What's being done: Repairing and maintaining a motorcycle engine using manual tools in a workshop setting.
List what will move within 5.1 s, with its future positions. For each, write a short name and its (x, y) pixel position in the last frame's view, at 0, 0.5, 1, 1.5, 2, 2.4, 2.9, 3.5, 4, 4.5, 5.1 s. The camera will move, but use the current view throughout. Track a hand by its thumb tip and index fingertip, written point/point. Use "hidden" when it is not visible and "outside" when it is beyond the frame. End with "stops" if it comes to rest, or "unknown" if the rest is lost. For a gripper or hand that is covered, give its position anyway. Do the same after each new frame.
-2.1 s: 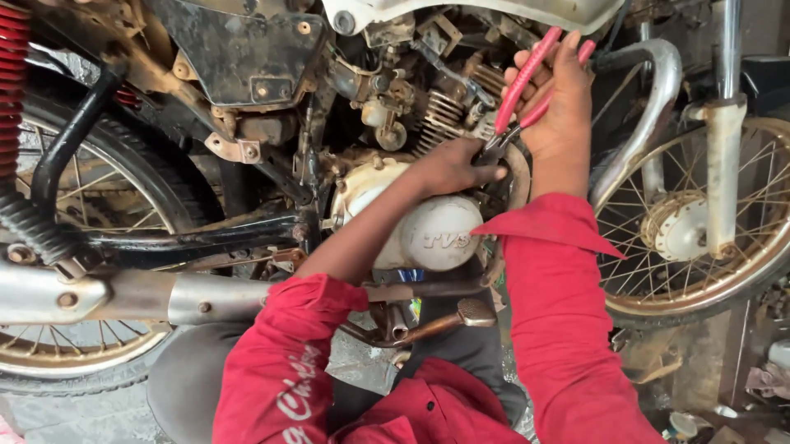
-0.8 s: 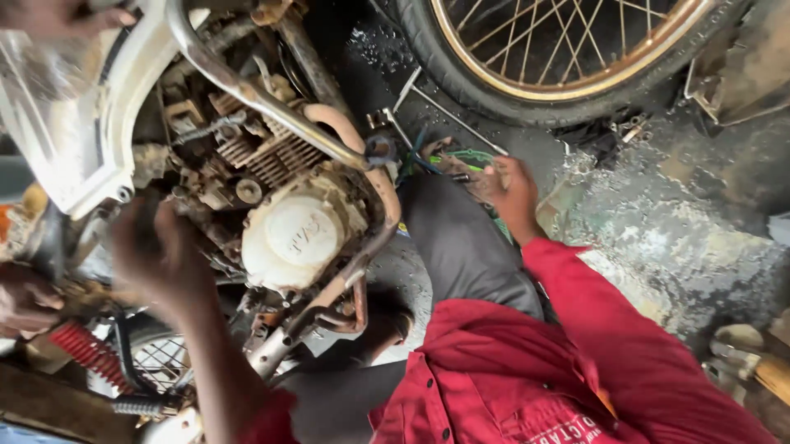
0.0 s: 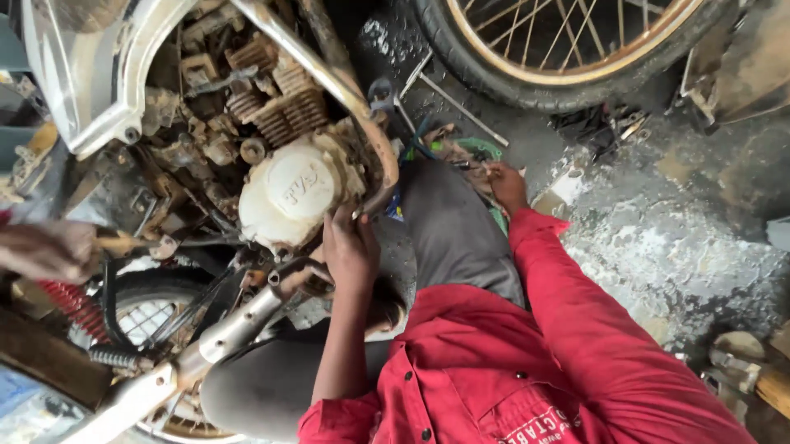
blue T-handle socket wrench: (426, 147) (427, 147) (592, 104) (431, 198) (282, 122) (263, 149) (269, 157) (247, 129) (287, 132) (316, 124) (265, 100)
left hand: (363, 215)/(347, 203) (357, 201)/(341, 189) (346, 202)/(324, 192) (360, 202)/(342, 178) (351, 143)/(349, 125) (353, 143)/(354, 122) (356, 149)/(360, 129) (267, 106)/(280, 77) (343, 145)/(299, 77) (357, 130)/(353, 123) (334, 127)/(345, 93)
right hand: (488, 168)/(487, 164) (472, 191)/(472, 183) (573, 187)/(577, 187) outside/(588, 44) (335, 66)/(308, 85) (338, 98)/(315, 121) (360, 101)/(329, 121) (349, 41)/(322, 65) outside outside (290, 88)/(275, 31)

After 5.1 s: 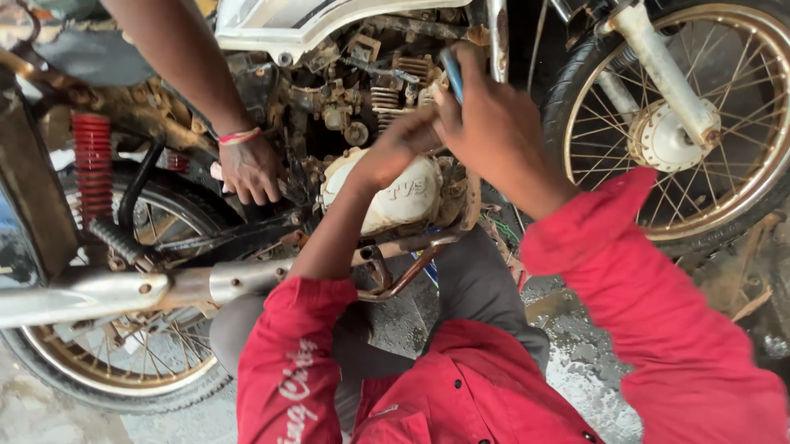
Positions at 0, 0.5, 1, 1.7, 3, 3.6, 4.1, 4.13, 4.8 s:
blue T-handle socket wrench: (454, 96) (442, 94) (495, 125) (467, 115) (468, 123) (482, 124) (499, 148) (495, 149) (465, 136)
left hand: (447, 142)/(464, 121) (431, 45)/(457, 57) (462, 144)/(465, 120) (462, 120)/(461, 118) (487, 141)/(486, 122) (501, 143)/(502, 121) (506, 164)/(503, 144) (502, 167)/(504, 147) (486, 164)/(480, 142)
right hand: (447, 96)/(463, 51) (459, 138)/(473, 76) (461, 111)/(465, 87) (475, 110)/(476, 113) (471, 208)/(474, 196) (491, 222)/(478, 194) (482, 222)/(476, 197) (478, 222)/(465, 188) (465, 199)/(474, 188)

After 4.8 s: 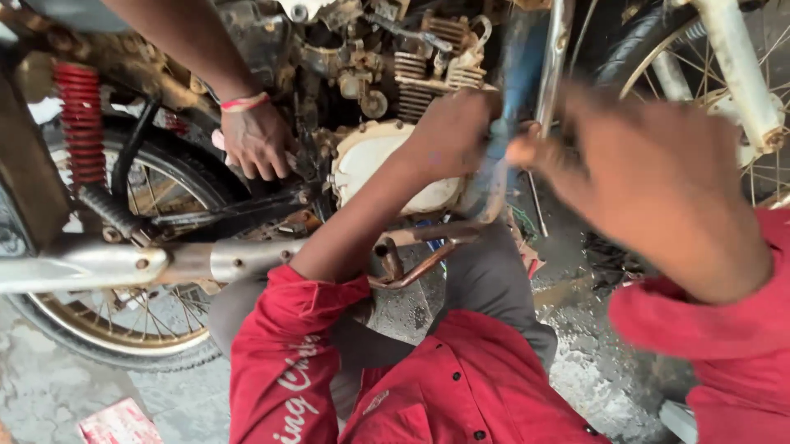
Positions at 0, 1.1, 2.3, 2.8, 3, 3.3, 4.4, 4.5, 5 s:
blue T-handle socket wrench: (510, 121) (412, 85) (411, 107) (408, 113) (423, 124) (437, 116) (431, 105) (406, 93) (426, 111)
left hand: (526, 153)/(521, 126) (443, 56)/(440, 53) (436, 115)/(431, 105) (411, 117)/(402, 69) (422, 127)/(410, 93) (433, 154)/(409, 117) (431, 124)/(434, 99) (435, 128)/(435, 98) (451, 144)/(442, 122)
right hand: (508, 196)/(516, 182) (434, 130)/(429, 69) (426, 132)/(430, 81) (417, 112)/(441, 100) (434, 99)/(464, 104) (430, 91)/(462, 81) (430, 118)/(443, 83) (408, 158)/(414, 125) (417, 166)/(445, 145)

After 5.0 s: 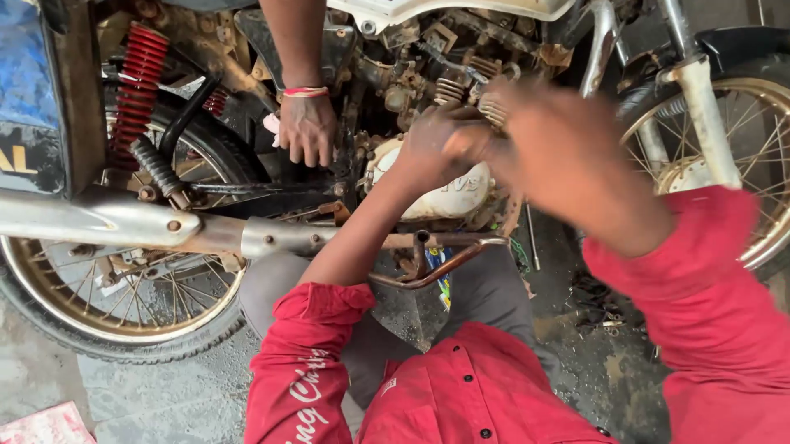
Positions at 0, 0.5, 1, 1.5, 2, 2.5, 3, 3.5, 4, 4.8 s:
blue T-handle socket wrench: (469, 123) (471, 138) (466, 124) (454, 137) (459, 132) (451, 118) (460, 110) (455, 116) (420, 107) (421, 97)
left hand: (482, 158)/(476, 136) (480, 154)/(479, 134) (487, 143)/(480, 126) (487, 142)/(480, 123) (483, 137)/(480, 117) (477, 136)/(472, 111) (479, 135)/(471, 112) (466, 144)/(466, 117) (428, 87)/(428, 92) (445, 92)/(446, 83)
right hand: (463, 173)/(488, 157) (439, 198)/(462, 171) (434, 209)/(462, 156) (436, 177)/(493, 148) (427, 206)/(464, 161) (416, 179)/(462, 130) (416, 204)/(483, 175) (428, 184)/(447, 159) (417, 146)/(419, 81) (447, 105)/(452, 84)

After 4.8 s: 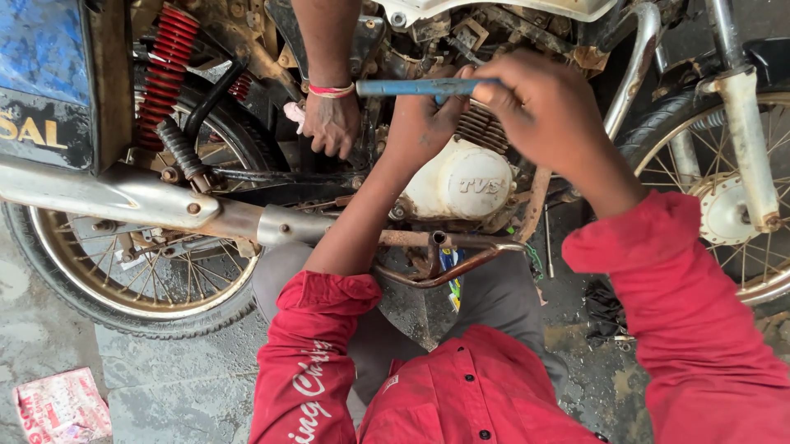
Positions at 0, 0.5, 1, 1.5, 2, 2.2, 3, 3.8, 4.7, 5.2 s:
blue T-handle socket wrench: (444, 90) (470, 105) (462, 105) (455, 116) (437, 118) (447, 101) (442, 124) (451, 111) (464, 98) (439, 116)
left hand: (468, 86)/(470, 76) (475, 111)/(472, 91) (437, 106)/(488, 91) (469, 143)/(404, 100) (432, 112)/(416, 94) (460, 132)/(454, 107) (475, 126)/(457, 108) (474, 134)/(476, 114) (479, 125)/(471, 108) (475, 124)/(465, 104)
right hand: (472, 99)/(478, 77) (595, 11)/(546, 26) outside/(540, 13) (350, 80)/(373, 85) (406, 192)/(436, 154) (437, 145)/(483, 115) (424, 191)/(448, 161) (432, 161)/(467, 114) (432, 177)/(465, 142) (420, 199)/(456, 156)

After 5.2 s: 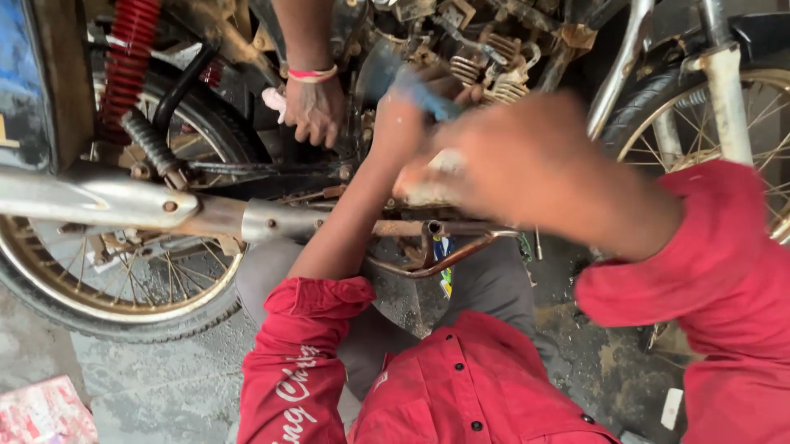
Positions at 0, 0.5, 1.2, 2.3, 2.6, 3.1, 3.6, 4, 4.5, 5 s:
blue T-handle socket wrench: (432, 104) (459, 115) (430, 106) (403, 88) (390, 83) (395, 98) (408, 133) (402, 132) (399, 130) (405, 132)
left hand: (469, 112)/(458, 91) (469, 117)/(458, 92) (474, 112)/(460, 99) (442, 62)/(430, 92) (402, 48)/(398, 86) (407, 70)/(404, 96) (423, 121)/(425, 80) (419, 156)/(421, 78) (333, 131)/(384, 164) (403, 178)/(423, 155)
right hand: (413, 190)/(449, 145) (411, 167)/(445, 109) (418, 146)/(451, 91) (464, 106)/(485, 79) (431, 122)/(440, 94) (423, 141)/(432, 107) (435, 124)/(405, 89) (385, 141)/(419, 120) (380, 161)/(431, 102) (353, 125)/(391, 99)

